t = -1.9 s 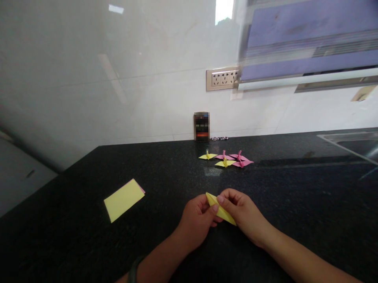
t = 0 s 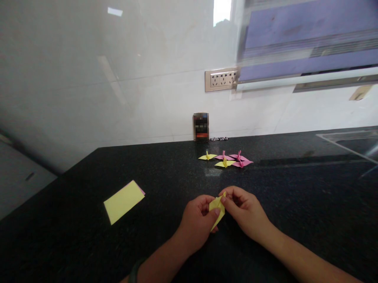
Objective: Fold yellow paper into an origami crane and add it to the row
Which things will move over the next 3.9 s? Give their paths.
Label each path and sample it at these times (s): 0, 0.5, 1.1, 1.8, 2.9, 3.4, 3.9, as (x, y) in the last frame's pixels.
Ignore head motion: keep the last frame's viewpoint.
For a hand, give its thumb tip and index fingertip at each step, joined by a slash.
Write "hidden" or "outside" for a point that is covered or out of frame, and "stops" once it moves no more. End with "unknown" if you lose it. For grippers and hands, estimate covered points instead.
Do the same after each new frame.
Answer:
left hand: (222, 210)/(222, 206) (222, 210)/(221, 206) (221, 209)/(219, 206) (215, 199)/(215, 205) (216, 202)/(217, 207) (219, 204)/(221, 211) (218, 206)/(219, 213)
right hand: (222, 198)/(221, 200) (225, 194)/(220, 196) (224, 192)/(223, 202) (217, 200)/(215, 202) (218, 197)/(217, 203) (217, 201)/(217, 206) (226, 190)/(225, 209)

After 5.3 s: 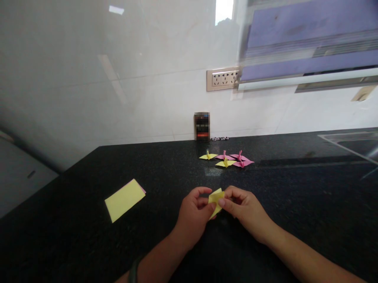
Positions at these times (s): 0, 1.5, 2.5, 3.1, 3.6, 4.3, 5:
partly folded yellow paper: (216, 202) (214, 207) (206, 197) (207, 197) (216, 201) (218, 203) (220, 206)
left hand: (218, 204)/(212, 193) (219, 204)/(217, 205) (207, 193)/(206, 198) (208, 195)/(207, 199) (216, 203)/(211, 188) (219, 204)/(219, 201) (223, 210)/(221, 215)
right hand: (220, 200)/(222, 206) (217, 201)/(220, 202) (215, 218)/(216, 223) (210, 225)/(216, 230) (222, 202)/(221, 208) (221, 197)/(224, 207) (222, 199)/(220, 203)

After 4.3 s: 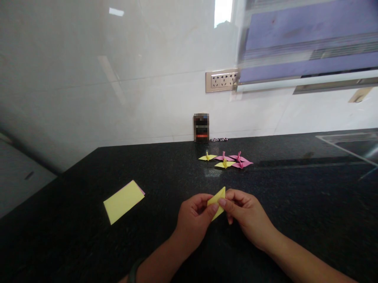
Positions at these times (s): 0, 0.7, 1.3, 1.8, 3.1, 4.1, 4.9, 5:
left hand: (218, 205)/(218, 202) (222, 211)/(220, 216) (223, 212)/(222, 217) (221, 208)/(222, 217) (219, 207)/(220, 214) (221, 211)/(222, 215) (218, 204)/(219, 215) (221, 207)/(222, 220)
right hand: (220, 199)/(223, 208) (221, 200)/(219, 205) (221, 199)/(221, 206) (221, 201)/(219, 207) (222, 198)/(220, 205) (219, 205)/(225, 212) (220, 204)/(222, 208) (218, 208)/(218, 205)

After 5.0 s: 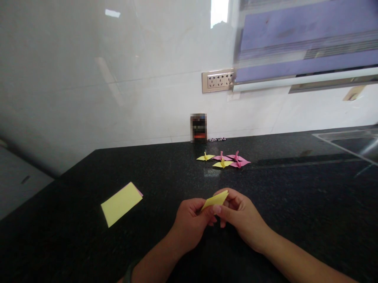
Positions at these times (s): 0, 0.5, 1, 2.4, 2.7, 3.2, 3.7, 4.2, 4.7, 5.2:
partly folded yellow paper: (215, 201) (215, 208) (211, 211) (201, 201) (199, 198) (201, 197) (206, 200) (206, 200) (207, 205) (207, 207)
left hand: (217, 207)/(219, 219) (218, 209)/(220, 224) (208, 201)/(209, 209) (193, 189)/(199, 199) (189, 185)/(194, 191) (205, 195)/(209, 198) (212, 200)/(216, 203) (212, 199)/(217, 205) (213, 200)/(220, 206) (213, 205)/(217, 211)
right hand: (214, 207)/(215, 205) (224, 188)/(218, 202) (216, 205)/(218, 214) (204, 210)/(213, 224) (209, 204)/(210, 218) (216, 200)/(215, 201) (219, 201)/(216, 201) (219, 201)/(216, 203) stops

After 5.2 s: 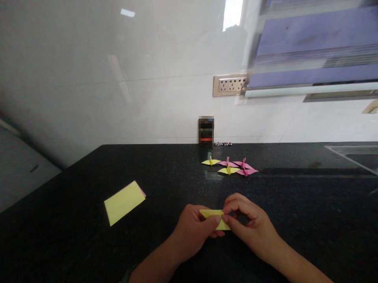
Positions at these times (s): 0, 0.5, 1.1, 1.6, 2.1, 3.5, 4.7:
partly folded yellow paper: (216, 219) (215, 218) (217, 221) (214, 218) (208, 208) (216, 208) (218, 210)
left hand: (222, 217)/(226, 224) (221, 215)/(225, 225) (223, 220)/(225, 231) (220, 216)/(226, 226) (216, 210)/(218, 212) (223, 219)/(222, 226) (221, 216)/(219, 227)
right hand: (227, 215)/(225, 217) (229, 218)/(223, 220) (227, 217)/(227, 224) (225, 226)/(222, 231) (221, 228)/(211, 220) (221, 210)/(222, 219) (222, 209)/(228, 224)

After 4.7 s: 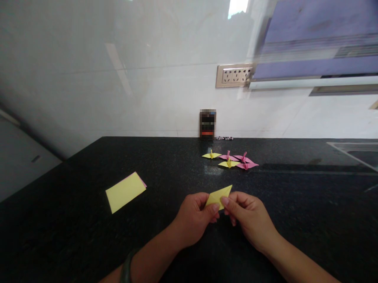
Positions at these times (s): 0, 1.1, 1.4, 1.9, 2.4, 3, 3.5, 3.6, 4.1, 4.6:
left hand: (221, 205)/(219, 215) (219, 203)/(218, 212) (218, 207)/(213, 214) (217, 198)/(216, 204) (218, 200)/(217, 204) (214, 202)/(216, 207) (215, 202)/(219, 207) (215, 202)/(219, 208) (218, 204)/(221, 212) (219, 204)/(222, 213)
right hand: (223, 198)/(227, 213) (223, 199)/(224, 211) (223, 200)/(222, 206) (219, 205)/(219, 212) (223, 200)/(224, 214) (224, 212)/(216, 211) (225, 212)/(216, 210) (224, 212)/(216, 211) (225, 209)/(218, 209) (223, 207)/(221, 212)

